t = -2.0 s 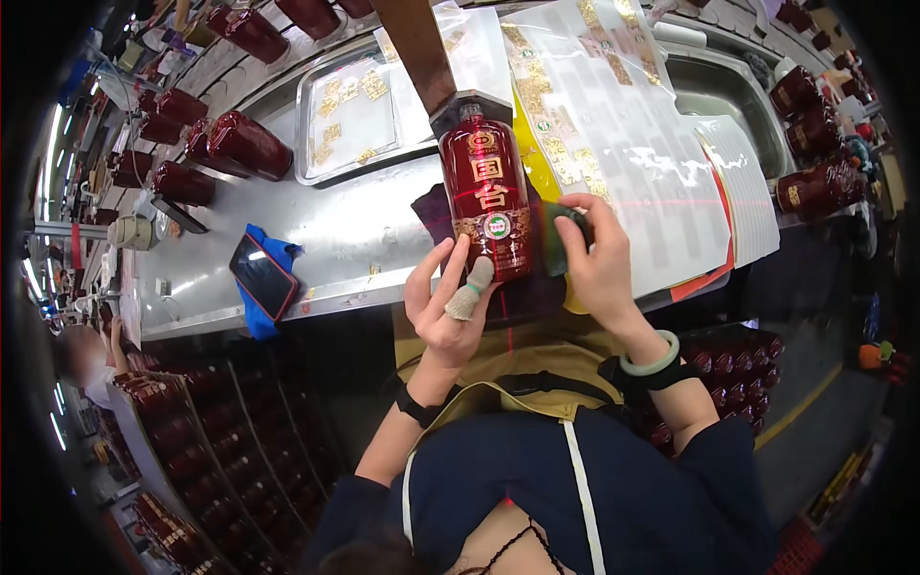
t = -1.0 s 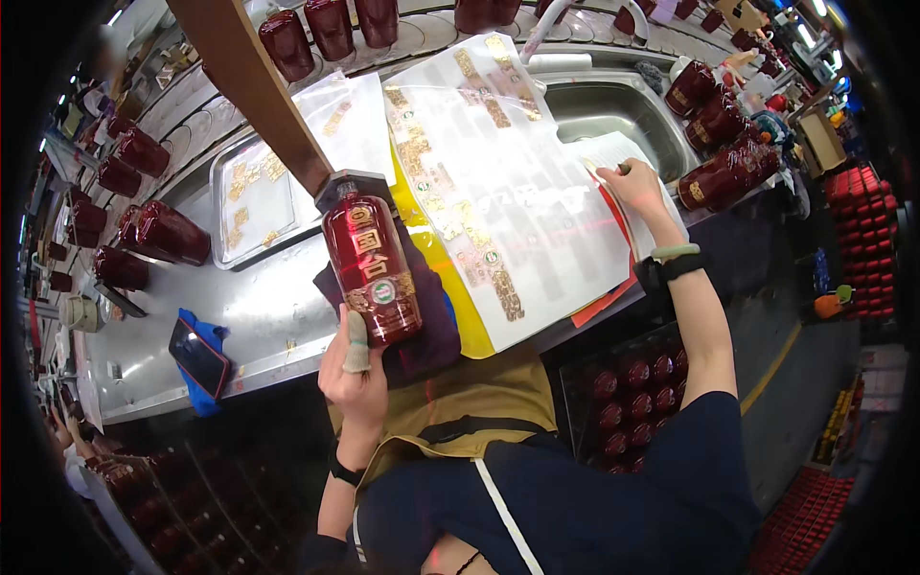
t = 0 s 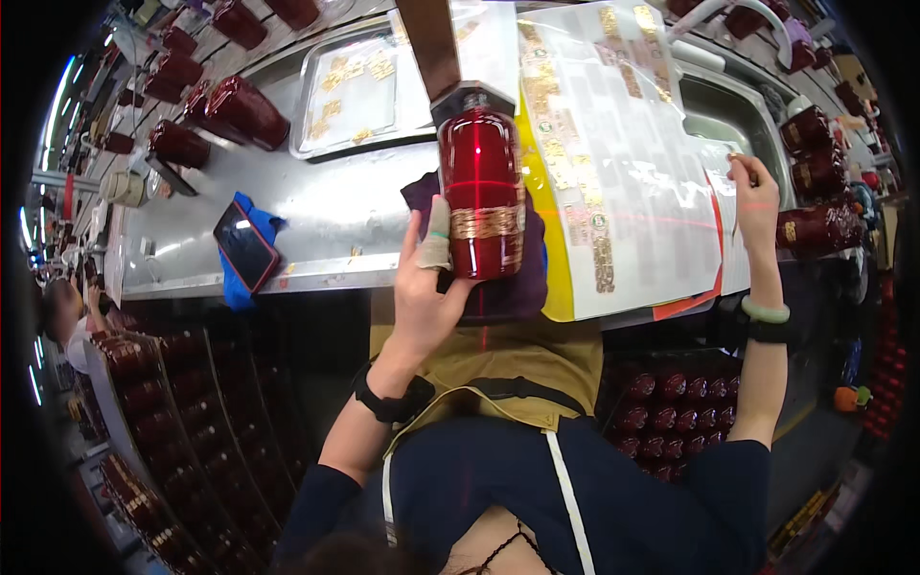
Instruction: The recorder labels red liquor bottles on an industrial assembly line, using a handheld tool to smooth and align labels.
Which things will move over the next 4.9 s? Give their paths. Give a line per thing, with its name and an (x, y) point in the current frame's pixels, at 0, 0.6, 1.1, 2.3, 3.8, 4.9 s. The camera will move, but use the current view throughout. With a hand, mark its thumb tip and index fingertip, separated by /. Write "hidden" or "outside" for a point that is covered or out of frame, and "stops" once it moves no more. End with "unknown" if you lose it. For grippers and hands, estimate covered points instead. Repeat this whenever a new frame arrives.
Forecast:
dark green scraper: hidden hidden hidden (552, 282) (561, 280) (576, 276)
thin gold label strip: (736, 208) (490, 285) (495, 272) (490, 273) (496, 272) (504, 272)
left hand: (469, 270)/(447, 211) (484, 291)/(445, 217) (469, 270)/(436, 212) (469, 269)/(439, 213) (472, 273)/(467, 267) (468, 273)/(462, 260)
right hand: (733, 161)/(729, 160) (513, 285)/(519, 281) (510, 269)/(525, 269) (506, 269)/(523, 270) (518, 273)/(534, 271) (533, 271)/(548, 272)

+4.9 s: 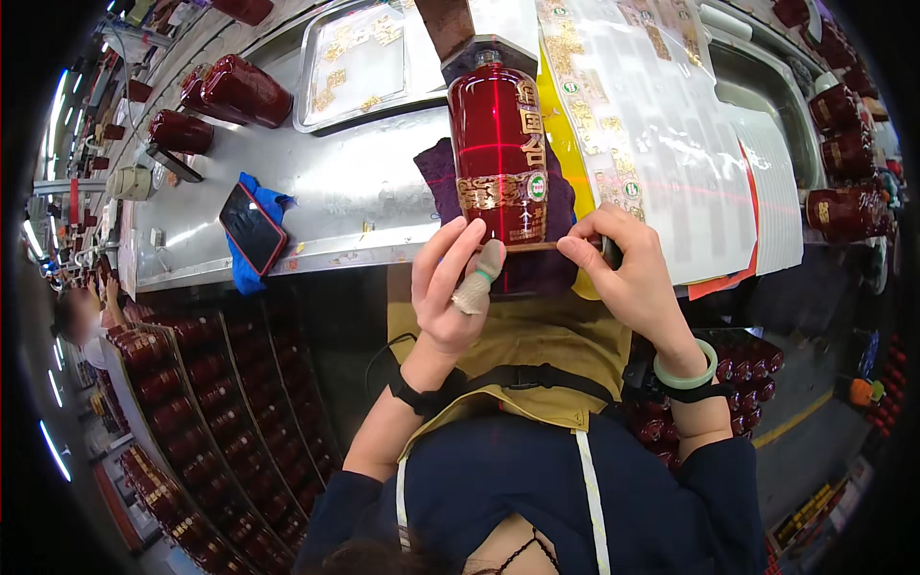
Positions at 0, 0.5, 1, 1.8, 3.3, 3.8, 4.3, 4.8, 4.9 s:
dark green scraper: (609, 252) (608, 259) (612, 248) (604, 247) (652, 266) (649, 249) (587, 240) (607, 271) (614, 267)
left hand: (490, 248)/(484, 234) (492, 244)/(478, 225) (500, 244)/(489, 229) (484, 244)/(475, 223) (483, 246)/(475, 230) (481, 247)/(477, 234) (486, 246)/(462, 220) (487, 248)/(471, 228) (488, 248)/(472, 228)
right hand: (563, 245)/(578, 246) (554, 254)/(569, 252) (563, 243)/(580, 242) (557, 238)/(575, 240) (603, 250)/(616, 251) (615, 238)/(625, 236) (547, 254)/(563, 219) (548, 269)/(562, 263) (562, 263)/(576, 259)

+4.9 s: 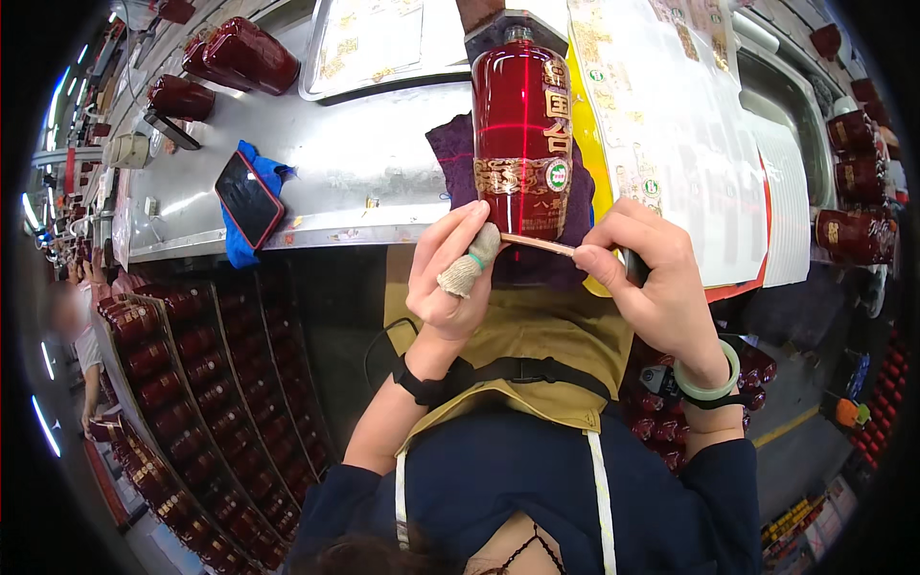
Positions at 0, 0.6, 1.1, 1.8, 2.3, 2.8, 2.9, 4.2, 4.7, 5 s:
dark green scraper: (632, 266) (630, 247) (623, 245) (632, 250) (628, 246) (620, 246) stops
thin gold label strip: (538, 243) (545, 236) (534, 236) (548, 237) (558, 235) (540, 237) stops
left hand: (499, 233)/(486, 211) (502, 234)/(500, 214) (498, 230)/(484, 210) (501, 232)/(500, 214) (532, 233)/(529, 214) (504, 232)/(500, 217) (509, 231)/(503, 214) (501, 228)/(495, 215) (508, 227)/(505, 211) (499, 230)/(494, 216)
right hand: (579, 257)/(594, 254) (584, 236)/(600, 241) (574, 235)/(591, 238) (583, 239)/(599, 240) (580, 235)/(597, 237) (572, 236)/(590, 237) stops

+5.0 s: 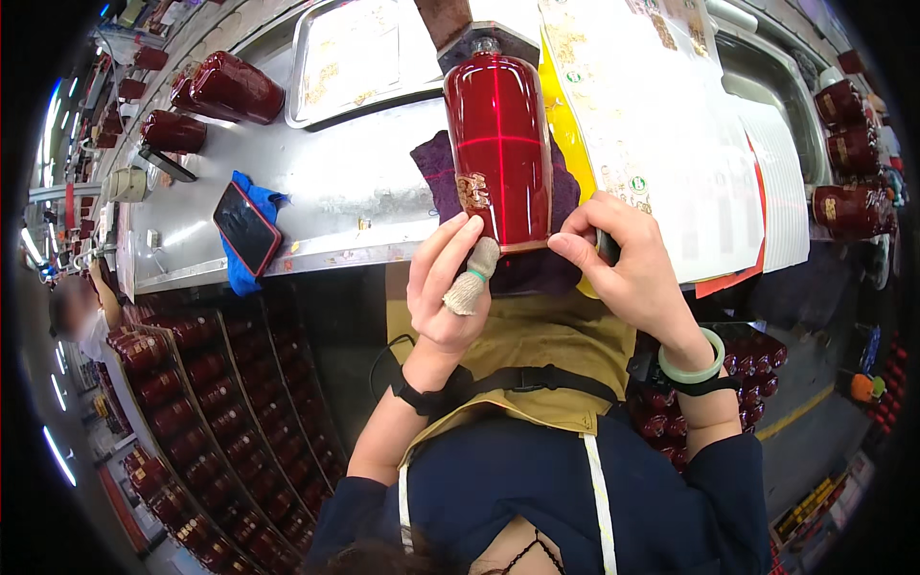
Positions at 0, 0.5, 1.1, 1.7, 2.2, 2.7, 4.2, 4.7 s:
dark green scraper: (607, 246) (599, 245) (596, 246) (595, 238) (587, 230) hidden (545, 265) (549, 262)
left hand: (488, 243)/(480, 229) (486, 237)/(476, 221) (498, 244)/(491, 227) (486, 241)/(475, 223) (490, 239)/(479, 222) (493, 250)/(457, 229) (484, 229)/(498, 172) (477, 232)/(458, 176)
right hand: (554, 243)/(572, 240) (548, 242)/(567, 239) (547, 241)/(566, 239) (542, 234)/(562, 236) (539, 223)/(554, 228) (541, 225)/(541, 223) (540, 246)/(544, 228) (551, 241)/(555, 229)

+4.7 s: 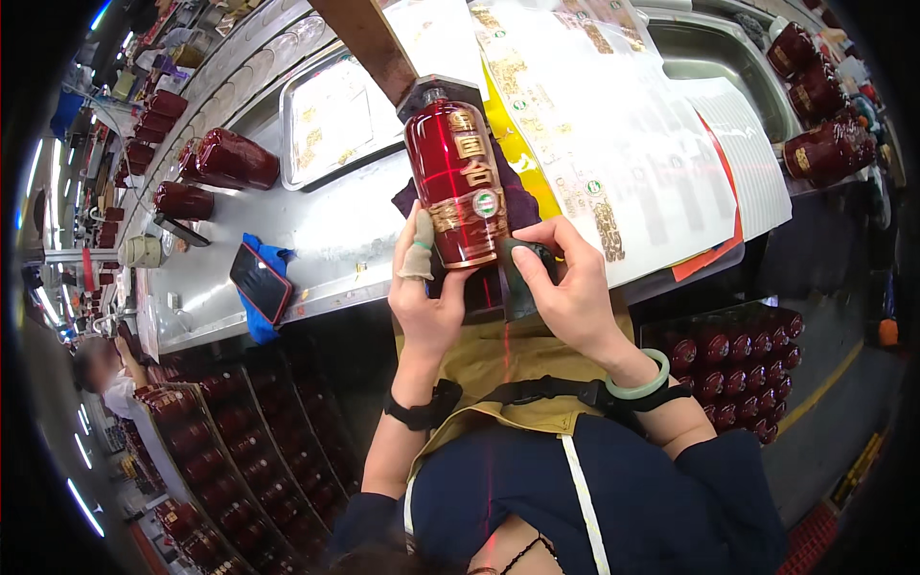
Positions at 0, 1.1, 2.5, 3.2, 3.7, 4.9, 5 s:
dark green scraper: (520, 273) (518, 277) (510, 262) (563, 226) (547, 168) (530, 166) (532, 165)
square gold label: hidden hidden hidden (385, 148) (450, 176) (473, 186) (472, 183)
left hand: (457, 259)/(430, 212) (463, 262)/(433, 208) (361, 185)/(341, 146) (368, 166)/(361, 124) (388, 176)/(399, 144) (450, 168)/(433, 135) (449, 165)/(433, 135)
right hand: (518, 254)/(520, 243) (517, 254)/(521, 242) (497, 250)/(479, 237) (574, 202)/(556, 191) (495, 168)/(508, 125) (474, 178)/(493, 122) (473, 172)/(494, 121)

